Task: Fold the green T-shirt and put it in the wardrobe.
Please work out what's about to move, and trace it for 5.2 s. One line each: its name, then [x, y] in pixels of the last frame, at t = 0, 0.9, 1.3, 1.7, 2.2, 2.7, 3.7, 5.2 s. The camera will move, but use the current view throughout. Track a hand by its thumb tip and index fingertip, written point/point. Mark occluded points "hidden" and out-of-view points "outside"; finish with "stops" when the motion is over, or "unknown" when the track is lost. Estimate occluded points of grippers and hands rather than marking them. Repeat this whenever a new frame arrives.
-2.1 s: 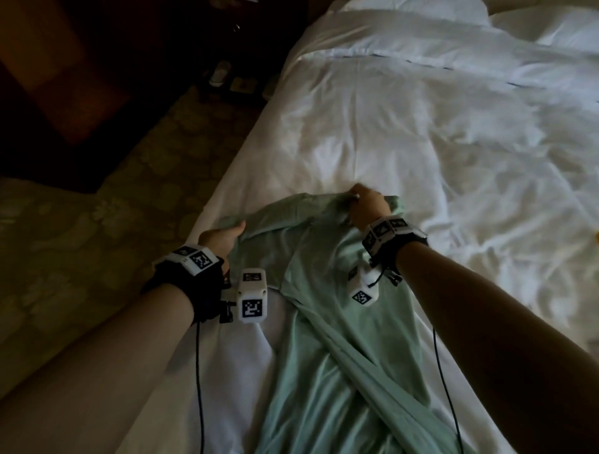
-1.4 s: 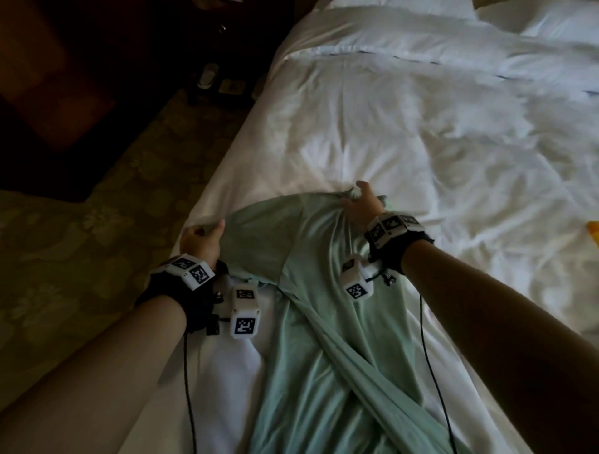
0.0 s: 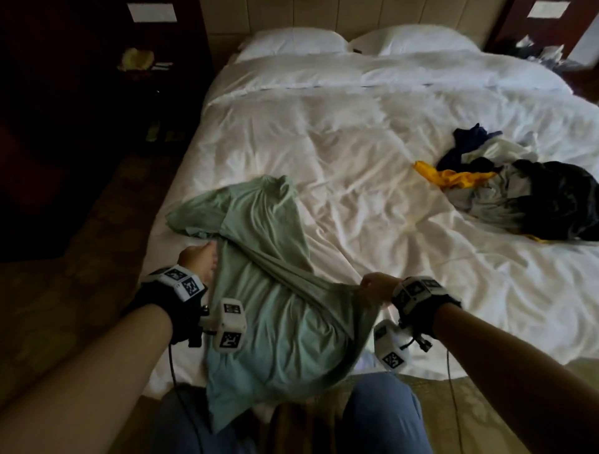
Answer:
green T-shirt: [276, 290] [252, 298] [255, 292] [265, 286] [257, 288] [259, 292] [262, 298] [259, 301]
left hand: [214, 241]/[219, 256] [171, 280]/[174, 291] [200, 292]/[201, 300] [246, 284]/[241, 284] [205, 305]/[200, 310] [223, 334]/[224, 327] [224, 342]/[220, 348] [238, 365]/[238, 353]
right hand: [360, 295]/[361, 299] [213, 379]/[209, 386] [233, 312]/[230, 329] [297, 278]/[298, 278] [302, 280]/[307, 284] [308, 283]/[317, 295] [310, 299]/[320, 310] [296, 331]/[304, 339]

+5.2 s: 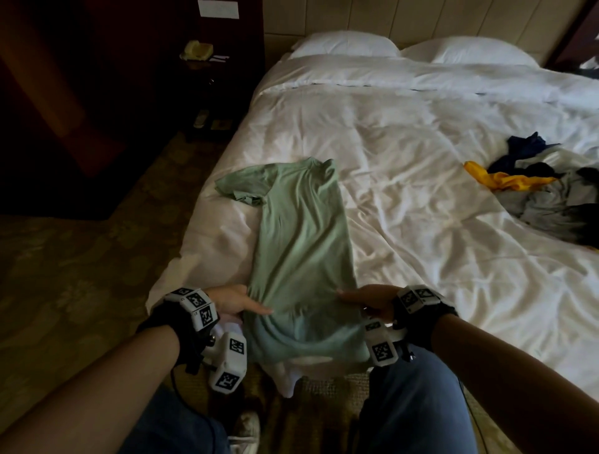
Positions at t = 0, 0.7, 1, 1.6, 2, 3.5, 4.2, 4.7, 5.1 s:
green T-shirt: [303, 260] [303, 260] [301, 251] [301, 248] [304, 244] [297, 241] [306, 233] [305, 237] [302, 233]
left hand: [277, 317]/[274, 310] [256, 264]/[248, 277] [268, 234]/[260, 241] [260, 226]/[258, 223] [244, 183]/[242, 190] [228, 188]/[231, 200] [290, 163]/[286, 162] [268, 173]/[264, 175] [276, 170]/[277, 173]
right hand: [334, 298]/[338, 310] [351, 258]/[358, 273] [340, 238]/[346, 250] [345, 230]/[347, 236] [329, 196]/[331, 210] [306, 181]/[312, 170] [331, 187]/[341, 182] [335, 175]/[340, 181] [329, 170]/[327, 174]

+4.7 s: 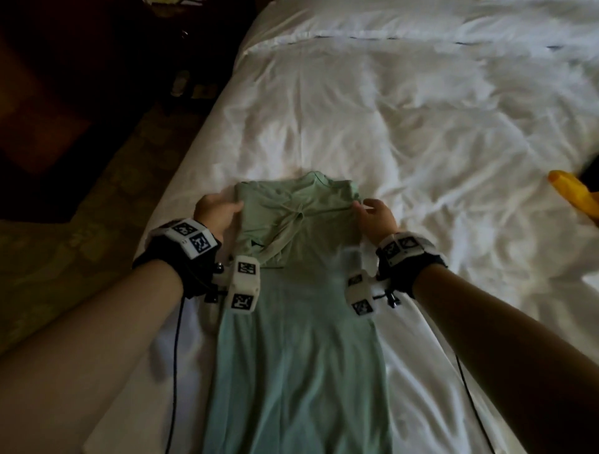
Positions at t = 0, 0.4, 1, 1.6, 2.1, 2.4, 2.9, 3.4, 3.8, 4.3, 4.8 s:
green T-shirt: [301, 314] [298, 307] [297, 359] [292, 385] [294, 382] [297, 369] [303, 326] [300, 349] [299, 415] [297, 427] [296, 417]
left hand: [243, 203]/[240, 202] [256, 196]/[261, 197] [223, 254]/[232, 242] [285, 290]/[283, 259] [282, 309]/[272, 271] [248, 273]/[240, 244] [249, 211]/[248, 197] [233, 235]/[237, 210] [228, 322]/[242, 295] [269, 334]/[262, 312] [271, 385]/[264, 285]
right hand: [350, 200]/[356, 205] [340, 192]/[337, 197] [397, 253]/[383, 238] [314, 297]/[324, 250] [335, 298]/[347, 263] [343, 256]/[353, 250] [362, 201]/[374, 189] [371, 221]/[368, 208] [399, 310]/[392, 300] [377, 306]/[361, 297] [342, 344]/[356, 289]

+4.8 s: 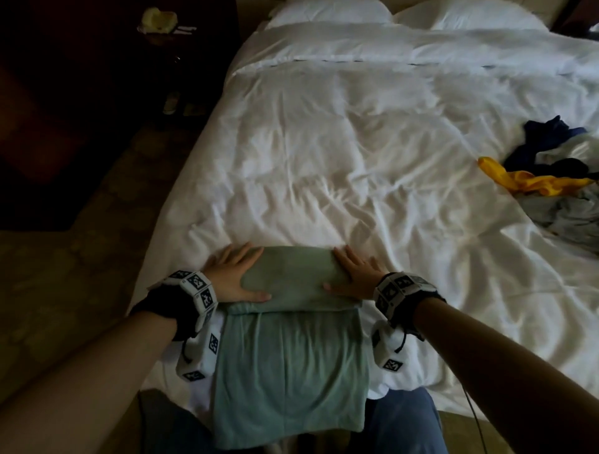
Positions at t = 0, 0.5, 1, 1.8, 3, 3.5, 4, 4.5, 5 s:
green T-shirt: [290, 337] [292, 332] [294, 285] [296, 298] [295, 300] [293, 257] [298, 294] [294, 298] [292, 298]
left hand: [271, 296]/[261, 246] [241, 275]/[246, 253] [242, 216]/[242, 208] [234, 262]/[246, 251] [260, 269]/[255, 252] [246, 243]/[256, 227] [264, 310]/[254, 289] [266, 323]/[267, 262] [249, 278]/[231, 252]
right hand: [324, 284]/[333, 247] [339, 260]/[341, 253] [345, 200]/[344, 191] [358, 267]/[352, 253] [335, 255]/[335, 243] [348, 228]/[342, 219] [327, 309]/[326, 270] [325, 333]/[316, 262] [311, 277]/[317, 244]

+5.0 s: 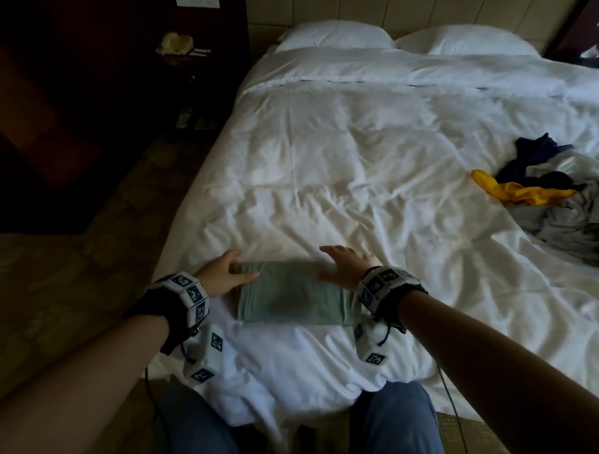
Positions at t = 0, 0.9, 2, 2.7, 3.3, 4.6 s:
green T-shirt: [296, 293] [218, 186] hidden hidden hidden hidden
left hand: [257, 273]/[241, 249] [101, 124]/[109, 143] unknown
right hand: [314, 273]/[320, 244] [202, 144]/[215, 146] unknown

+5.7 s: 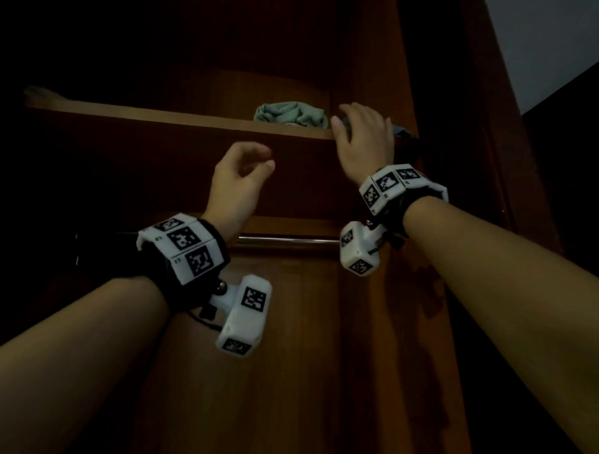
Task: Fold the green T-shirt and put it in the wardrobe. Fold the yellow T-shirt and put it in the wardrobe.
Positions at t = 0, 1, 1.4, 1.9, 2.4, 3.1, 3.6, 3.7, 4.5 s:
left hand: [269, 161]/[268, 148] [321, 147]/[313, 132] [466, 215]/[460, 202] unknown
right hand: [335, 117]/[343, 104] [342, 147]/[346, 126] [498, 197]/[490, 184] unknown

